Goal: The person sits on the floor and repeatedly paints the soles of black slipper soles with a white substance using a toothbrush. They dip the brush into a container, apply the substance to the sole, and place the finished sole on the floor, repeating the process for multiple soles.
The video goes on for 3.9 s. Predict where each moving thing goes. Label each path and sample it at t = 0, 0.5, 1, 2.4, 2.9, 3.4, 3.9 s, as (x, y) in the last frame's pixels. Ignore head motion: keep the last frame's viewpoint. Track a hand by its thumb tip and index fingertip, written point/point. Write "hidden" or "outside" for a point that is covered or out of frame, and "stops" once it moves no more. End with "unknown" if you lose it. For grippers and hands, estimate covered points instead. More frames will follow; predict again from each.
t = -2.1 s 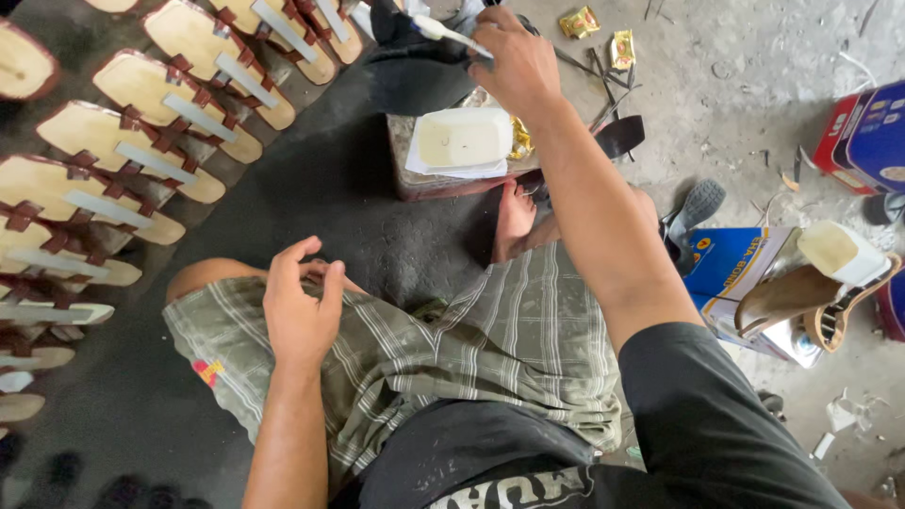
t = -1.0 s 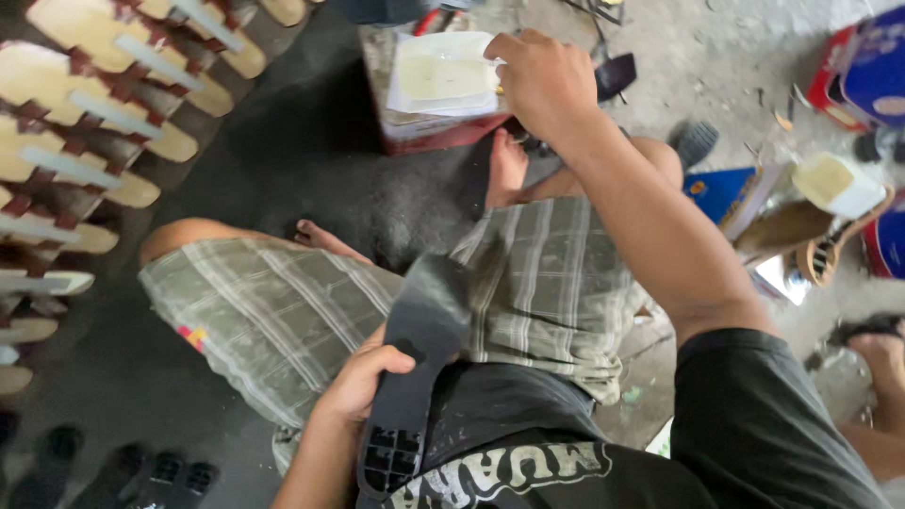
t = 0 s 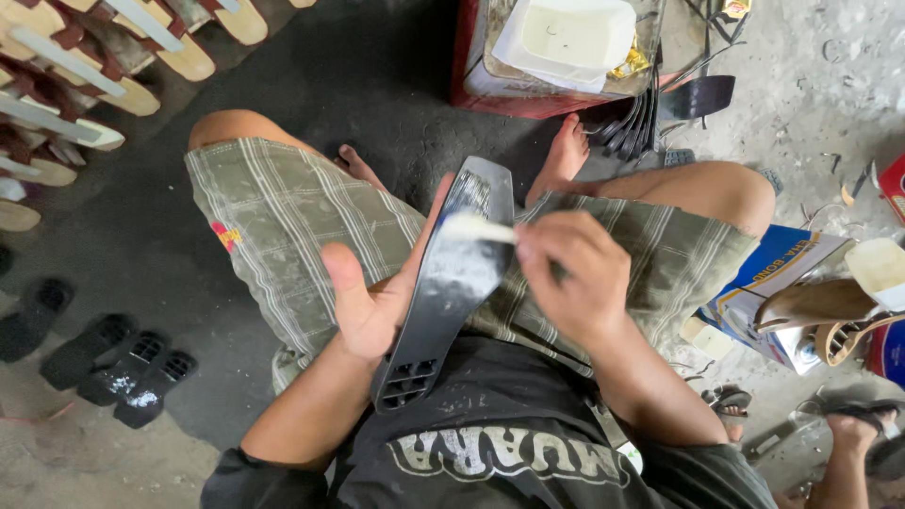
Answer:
white and blue toothbrush: (506, 235) (538, 196) (522, 210) (595, 2) (545, 172) (493, 252) (489, 301)
black slipper sole: (447, 283) (435, 296) (415, 296) (456, 286) (428, 229) (458, 249) (460, 231)
left hand: (307, 249)/(465, 199) (280, 262)/(452, 214) (253, 271)/(418, 213) (369, 232)/(473, 230) (289, 223)/(436, 179) (312, 247)/(458, 187) (301, 252)/(447, 164)
right hand: (520, 236)/(523, 230) (550, 217)/(548, 199) (539, 221)/(544, 214) (620, 20)/(612, 6) (565, 184)/(558, 164) (520, 256)/(516, 246) (517, 296)/(515, 294)

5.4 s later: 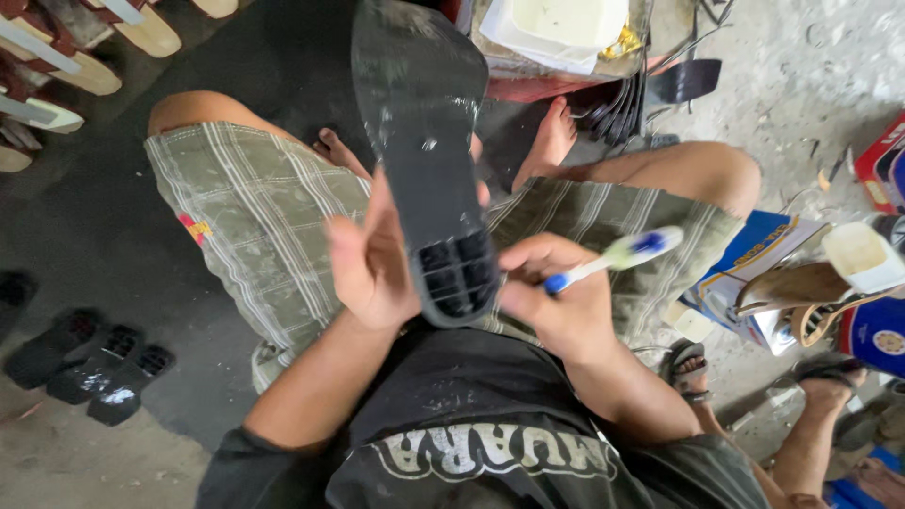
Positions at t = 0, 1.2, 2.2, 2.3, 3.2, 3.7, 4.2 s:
white and blue toothbrush: (608, 260) (566, 204) (528, 251) (521, 275) (548, 108) (524, 95) (525, 106)
black slipper sole: (428, 163) (385, 140) (358, 327) (363, 337) (99, 205) (196, 261) (51, 360)
left hand: (328, 223)/(431, 140) (406, 257)/(413, 189) (468, 274)/(438, 246) (453, 279)/(388, 269) (281, 247)/(209, 184) (145, 285)/(180, 248) (6, 367)/(55, 334)
right hand: (501, 291)/(506, 261) (574, 216)/(569, 197) (544, 252)/(551, 241) (543, 258)/(550, 247) (557, 127)/(559, 112) (538, 124)/(539, 116) (537, 121)/(537, 111)

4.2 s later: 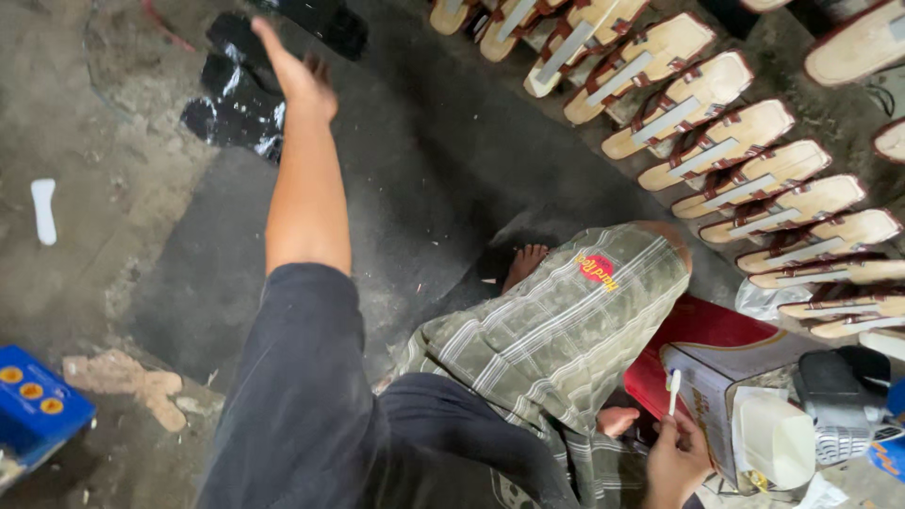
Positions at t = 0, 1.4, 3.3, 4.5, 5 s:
white and blue toothbrush: (673, 396) (868, 396) outside (847, 475) (792, 480)
black slipper sole: (254, 51) hidden hidden (734, 239) (734, 239)
black slipper sole: hidden (827, 326) outside (672, 404) (697, 459)
left hand: (250, 23)/(273, 40) (634, 288)/(658, 232) outside (709, 319)/(727, 388) (734, 373)/(730, 425)
right hand: (670, 413)/(673, 407) (841, 388)/(857, 397) outside (860, 508)/(862, 494) (781, 500)/(797, 497)

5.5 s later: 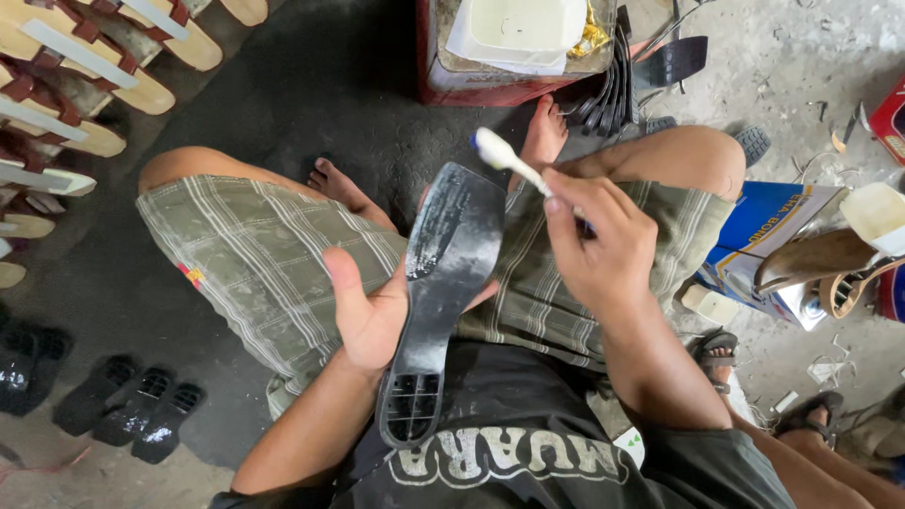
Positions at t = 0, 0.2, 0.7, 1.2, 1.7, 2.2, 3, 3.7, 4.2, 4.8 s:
white and blue toothbrush: (529, 173) (467, 284) (494, 266) (495, 255) outside (561, 144) (489, 207) (479, 285) (526, 182) (568, 273)
black slipper sole: (441, 294) (429, 290) (412, 291) (405, 278) (445, 276) (417, 211) (461, 243) (455, 213) (436, 217) (409, 157)
left hand: (319, 254)/(456, 219) (307, 253)/(451, 221) (276, 267)/(394, 212) (270, 247)/(411, 209) (358, 242)/(452, 236) (278, 216)/(417, 164) (298, 259)/(454, 196) (279, 266)/(444, 182) (254, 251)/(429, 177) (308, 260)/(408, 163)
right hand: (546, 201)/(544, 188) (516, 262)/(508, 255) (536, 259)/(526, 244) (539, 256)/(527, 244) (593, 14)/outside (579, 162)/(574, 144) (533, 211)/(526, 204) (518, 277)/(511, 270) (553, 211)/(554, 206) (496, 314)/(495, 275)

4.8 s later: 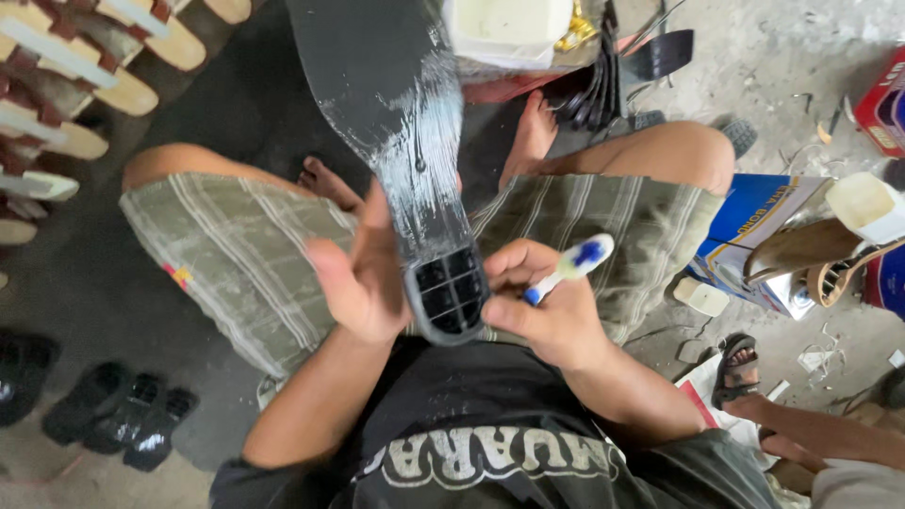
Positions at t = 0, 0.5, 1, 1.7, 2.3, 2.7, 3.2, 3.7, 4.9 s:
white and blue toothbrush: (566, 271) (564, 28) (588, 90) (523, 265) (519, 260) (474, 263) (520, 150) (438, 150) (512, 145)
black slipper sole: (410, 156) (410, 133) (360, 107) (260, 120) (361, 346) (384, 334) (178, 297) (193, 288) (176, 357)
left hand: (310, 255)/(409, 162) (400, 230)/(414, 184) (397, 246)/(404, 186) (413, 286)/(393, 193) (473, 238)/(420, 229) (462, 230)/(404, 226) (384, 277)/(336, 199) (324, 244)/(337, 200) (160, 364)/(170, 327)
right hand: (495, 312)/(494, 274) (585, 50)/(582, 29) (610, 100)/(612, 90) (552, 257)/(552, 247) (551, 247)/(555, 239) (511, 257)/(510, 247) (532, 166)/(532, 156) (465, 163)/(460, 152) (532, 160)/(529, 149)

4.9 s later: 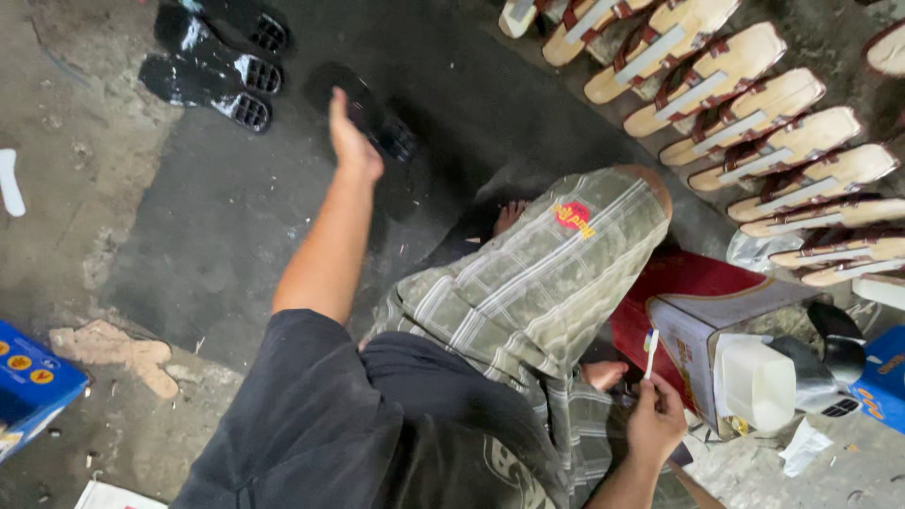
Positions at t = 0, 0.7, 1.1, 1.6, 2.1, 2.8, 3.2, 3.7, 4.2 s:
white and blue toothbrush: (651, 359) (786, 412) (893, 379) outside (827, 471) (794, 383) (737, 450) (700, 433) (704, 447)
black slipper sole: (365, 113) hidden hidden hidden hidden (766, 253) stops
black slipper sole: hidden hidden (824, 321) (851, 335) (785, 366) (626, 374) (668, 385) (666, 395) (629, 367)
left hand: (333, 86)/(365, 82) (575, 162)/(574, 117) (651, 226)/(678, 172) (620, 222)/(648, 175) (777, 430)/(806, 395) (672, 382)/(670, 371) (756, 334)/(715, 368) (740, 352)/(691, 394) (686, 315)/(660, 368)
right hand: (648, 382)/(652, 375) (753, 406)/(762, 415) (869, 374)/(876, 375) (871, 389)/(892, 391) (817, 450)/(827, 458) (799, 407)/(802, 396) (737, 467)/(752, 455) (713, 457)/(731, 451) (714, 467)/(728, 466)

